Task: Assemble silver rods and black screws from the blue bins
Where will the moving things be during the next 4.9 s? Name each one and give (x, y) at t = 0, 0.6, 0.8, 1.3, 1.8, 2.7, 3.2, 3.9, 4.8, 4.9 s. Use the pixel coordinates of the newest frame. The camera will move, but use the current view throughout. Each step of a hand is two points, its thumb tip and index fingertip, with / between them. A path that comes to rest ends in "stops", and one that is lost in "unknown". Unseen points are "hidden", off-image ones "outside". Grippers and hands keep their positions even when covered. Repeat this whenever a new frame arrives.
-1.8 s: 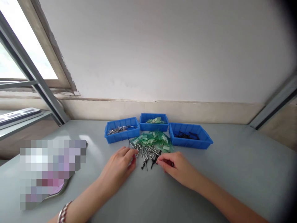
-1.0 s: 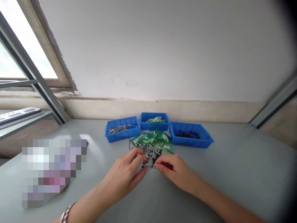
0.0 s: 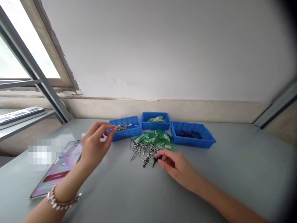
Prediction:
left hand: (115, 130)/(115, 130) (115, 130)/(113, 128) (124, 137)/(124, 136) (101, 138)/(98, 128) (116, 138)/(113, 125) (136, 157)/(142, 144) (137, 159)/(144, 147) (142, 160)/(145, 158) stops
right hand: (160, 161)/(155, 160) (163, 163)/(158, 161) (162, 164)/(157, 162) (162, 163)/(158, 164) (161, 164)/(158, 167) (161, 165)/(158, 165) (171, 144)/(168, 145) (171, 145)/(169, 146) (158, 164)/(157, 170) (159, 164)/(157, 169)

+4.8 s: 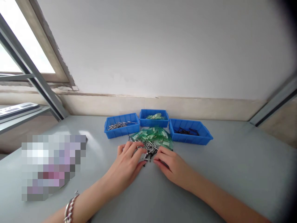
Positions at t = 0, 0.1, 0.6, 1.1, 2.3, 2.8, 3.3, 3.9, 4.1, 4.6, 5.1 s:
silver rod: (146, 160) (147, 159) (148, 158) (149, 158) (111, 120) hidden hidden hidden hidden hidden hidden
black screw: hidden hidden hidden hidden (151, 158) (151, 158) (151, 158) (151, 158) (151, 158) (153, 163) (151, 164)
left hand: (142, 158)/(147, 154) (140, 157)/(145, 154) (140, 156)/(143, 158) (141, 157)/(144, 158) (107, 122)/(105, 124) (102, 130)/(101, 121) (98, 133)/(93, 123) (129, 146)/(133, 135) (135, 155)/(143, 149) (146, 166)/(148, 162) (148, 165)/(150, 165)
right hand: (156, 160)/(154, 166) (156, 160)/(155, 165) (155, 163)/(153, 162) (157, 160)/(154, 163) (158, 158)/(155, 160) (160, 157)/(157, 158) (161, 156)/(158, 158) (165, 156)/(161, 156) (165, 157)/(165, 154) (160, 162)/(156, 164) (156, 167)/(153, 164)

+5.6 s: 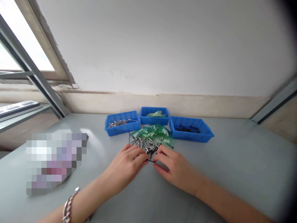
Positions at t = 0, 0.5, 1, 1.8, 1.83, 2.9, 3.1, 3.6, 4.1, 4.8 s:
silver rod: hidden hidden hidden hidden hidden hidden (140, 145) (146, 149) (144, 151) (144, 153)
left hand: (146, 160)/(149, 160) (147, 160)/(149, 159) (148, 163)/(150, 152) (131, 151)/(135, 145) (131, 151)/(135, 146) (133, 139)/(134, 140) (139, 145)/(140, 144) (144, 154)/(144, 149) (142, 151)/(144, 152) (142, 152)/(144, 155)
right hand: (157, 164)/(153, 164) (158, 163)/(153, 163) (157, 160)/(151, 161) (186, 126)/(185, 124) (185, 126)/(184, 125) (167, 144)/(163, 143) (157, 160)/(153, 156) (158, 155)/(156, 163) (156, 165)/(154, 162) (158, 164)/(155, 164)

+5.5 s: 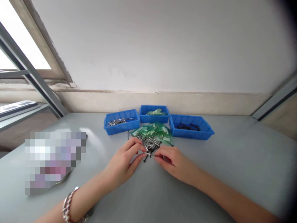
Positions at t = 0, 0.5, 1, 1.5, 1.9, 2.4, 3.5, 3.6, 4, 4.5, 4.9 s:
silver rod: (148, 154) (150, 156) (151, 160) (129, 131) (110, 114) (110, 120) hidden hidden hidden hidden hidden
left hand: (143, 154)/(146, 153) (143, 157)/(147, 157) (145, 162)/(151, 161) (122, 135)/(126, 133) (105, 118)/(107, 117) (108, 121)/(107, 120) (111, 122)/(110, 121) (111, 122)/(110, 121) (106, 119)/(105, 125) (108, 122)/(107, 125) (108, 125)/(104, 125)

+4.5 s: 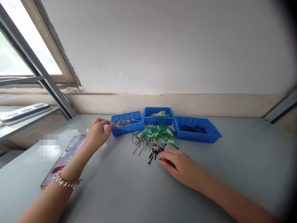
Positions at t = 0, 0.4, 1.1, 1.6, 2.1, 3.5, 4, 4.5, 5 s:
black screw: (150, 160) (150, 160) (150, 160) (150, 160) (150, 160) (149, 156) (147, 175) (148, 171) (155, 167)
left hand: (113, 124)/(112, 127) (113, 127)/(110, 126) (115, 123)/(108, 128) (117, 125)/(108, 129) (114, 123)/(107, 124) (146, 158)/(147, 159) (146, 161)/(151, 159) (144, 173)/(154, 168) (151, 170)/(159, 170)
right hand: (162, 160)/(159, 165) (162, 160)/(159, 165) (163, 160)/(160, 164) (162, 159)/(159, 164) (164, 157)/(161, 161) (164, 157)/(159, 156) (161, 163)/(156, 164) (162, 162)/(157, 165) (156, 171)/(155, 172)

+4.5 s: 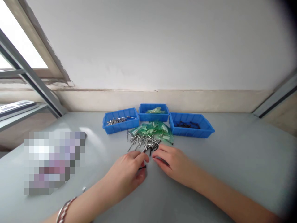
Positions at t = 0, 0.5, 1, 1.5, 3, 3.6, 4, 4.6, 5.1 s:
black screw: (142, 168) (150, 164) (168, 133) (187, 120) hidden hidden hidden hidden hidden
silver rod: hidden hidden hidden hidden (148, 152) (149, 153) (149, 153) (142, 142) (111, 118)
left hand: (139, 169)/(149, 165) (146, 166)/(154, 166) (133, 145)/(137, 143) (144, 150)/(147, 149) (144, 152)/(145, 152) (143, 153)/(146, 153) (144, 153)/(146, 154) (138, 143)/(139, 143) (106, 120)/(107, 119)
right hand: (157, 158)/(152, 161) (151, 167)/(150, 168) (170, 135)/(166, 138) (188, 121)/(186, 121) (157, 156)/(153, 157) (158, 155)/(154, 157) (158, 155)/(154, 157) (158, 154)/(153, 152) (159, 152)/(154, 152)

